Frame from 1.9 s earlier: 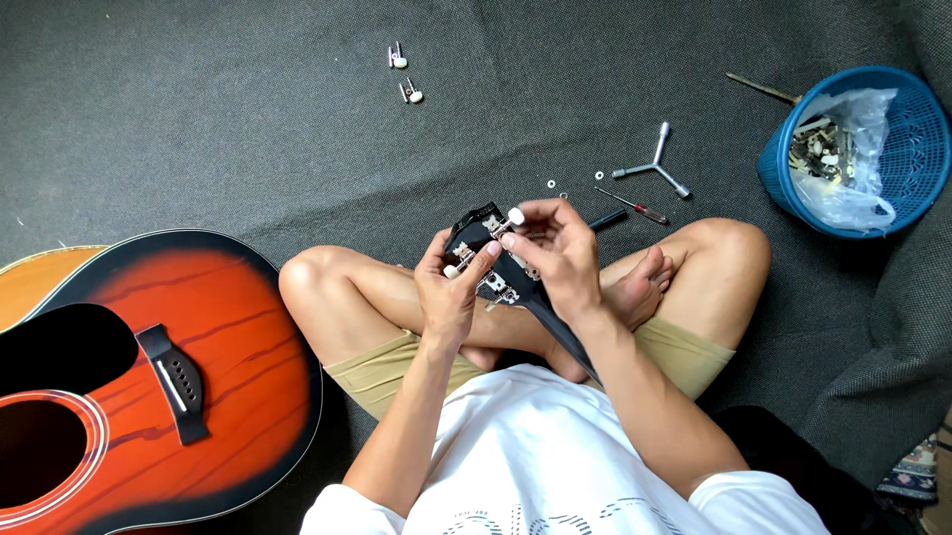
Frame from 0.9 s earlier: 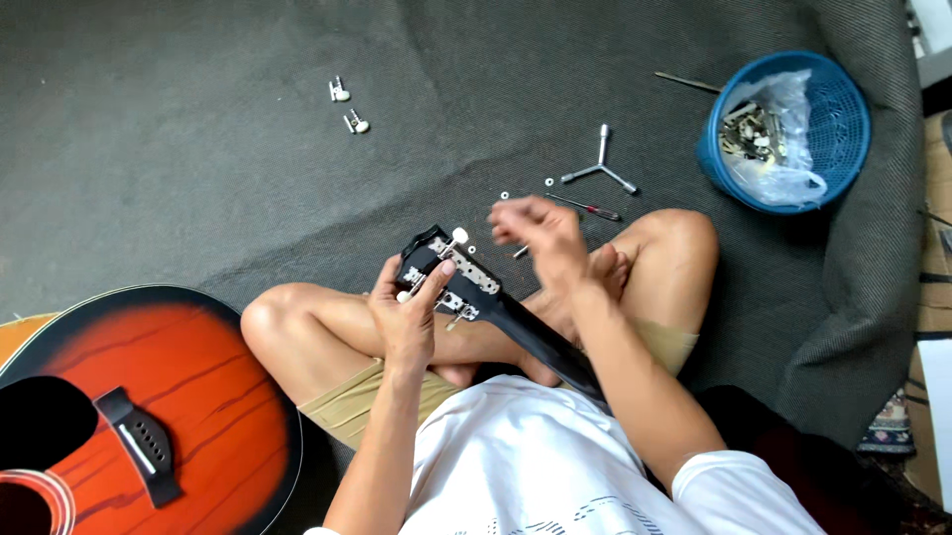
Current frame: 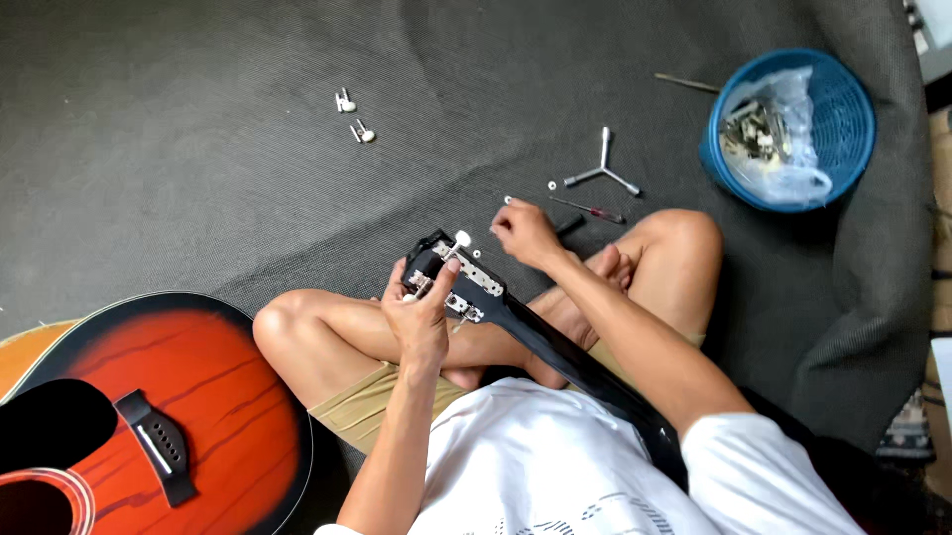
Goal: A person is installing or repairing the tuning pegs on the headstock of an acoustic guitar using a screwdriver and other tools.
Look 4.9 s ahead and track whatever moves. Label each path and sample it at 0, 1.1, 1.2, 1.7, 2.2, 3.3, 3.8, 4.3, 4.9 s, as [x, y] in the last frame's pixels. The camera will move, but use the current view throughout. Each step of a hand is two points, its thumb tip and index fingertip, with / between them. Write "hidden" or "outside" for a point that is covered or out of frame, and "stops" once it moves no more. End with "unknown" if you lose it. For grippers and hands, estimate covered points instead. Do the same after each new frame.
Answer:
black guitar neck with headstock: [513, 317] [498, 329] [498, 328] [498, 327] [499, 326] [498, 331] stops
right hand: [495, 227]/[495, 228] [456, 261]/[458, 262] [460, 259]/[462, 263] [457, 260]/[461, 260] [461, 255]/[465, 255] [469, 269]/[468, 263] [466, 267]/[466, 264] [464, 264]/[470, 257] [446, 265]/[447, 269]

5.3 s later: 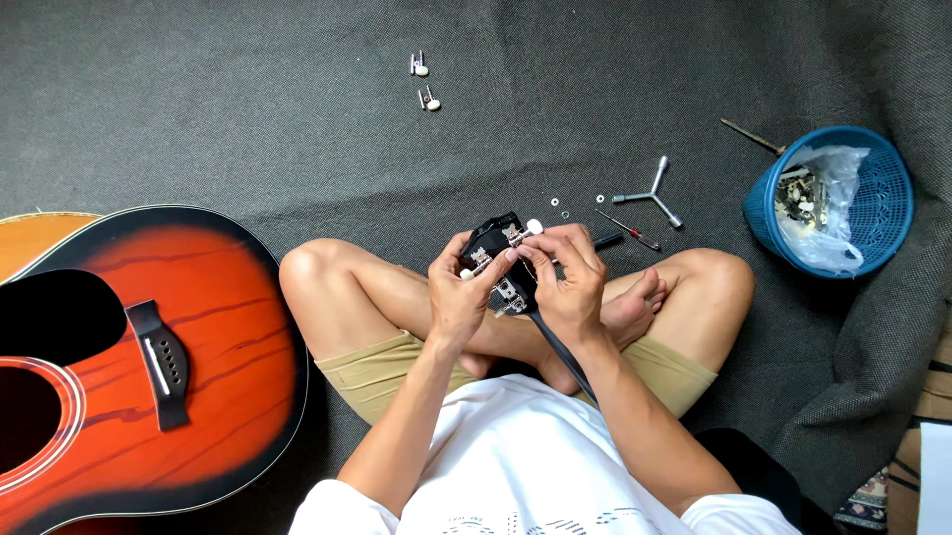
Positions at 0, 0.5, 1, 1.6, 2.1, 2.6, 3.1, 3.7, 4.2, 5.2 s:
left hand: [515, 252]/[496, 238] [515, 252]/[496, 237] [498, 260]/[478, 247] [501, 257]/[479, 244] stops
right hand: [526, 239]/[524, 242] [595, 231]/[594, 225] [596, 265]/[591, 263] [561, 285]/[562, 280] [547, 272]/[551, 264] [519, 250]/[522, 247] [505, 252]/[518, 244] stops

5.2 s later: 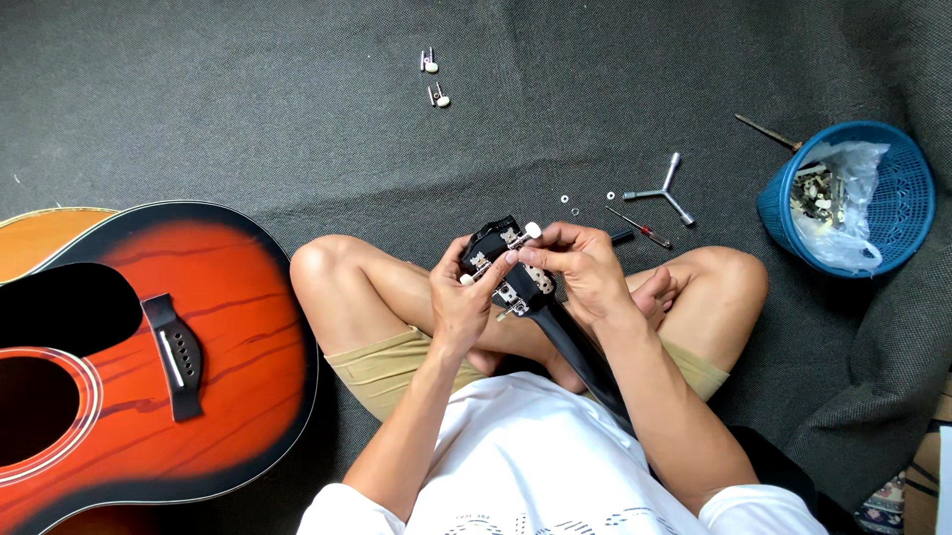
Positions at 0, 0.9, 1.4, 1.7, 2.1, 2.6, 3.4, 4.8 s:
black-handled screwdriver: [614, 241] [593, 250] [591, 210] [574, 175] [564, 179] [560, 179] [584, 266] [567, 258]
right hand: [513, 255]/[521, 245] [591, 258]/[591, 244] [581, 217]/[574, 214] [565, 178]/[560, 168] [555, 179]/[554, 170] [543, 178]/[544, 175] [542, 259]/[542, 244] [520, 256]/[531, 244]

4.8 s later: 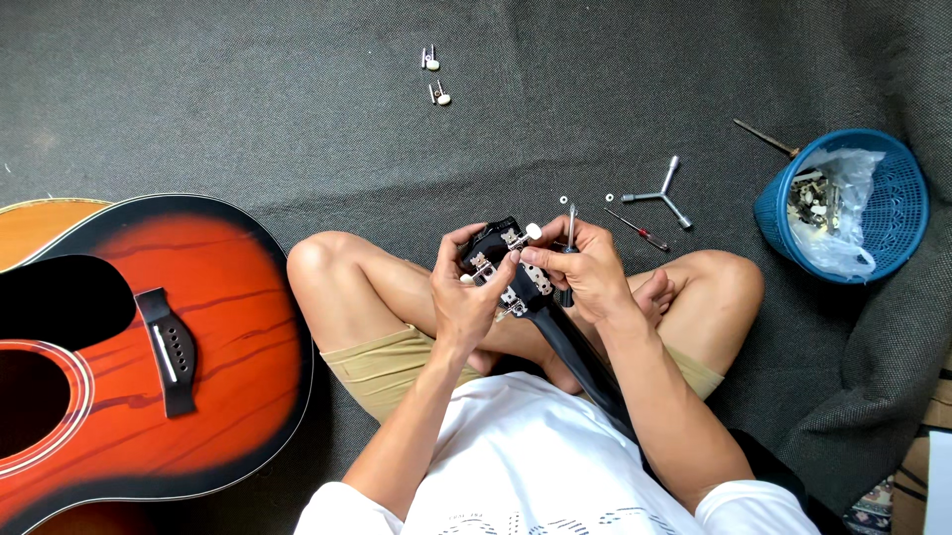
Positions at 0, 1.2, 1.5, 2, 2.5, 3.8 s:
black-handled screwdriver: [568, 257] [588, 284] [583, 285] [582, 280] [573, 277] [542, 290]
right hand: [521, 254]/[532, 243] [582, 294]/[574, 277] [573, 291]/[564, 280] [571, 281]/[559, 272] [579, 278]/[569, 288] [549, 309]/[550, 285]

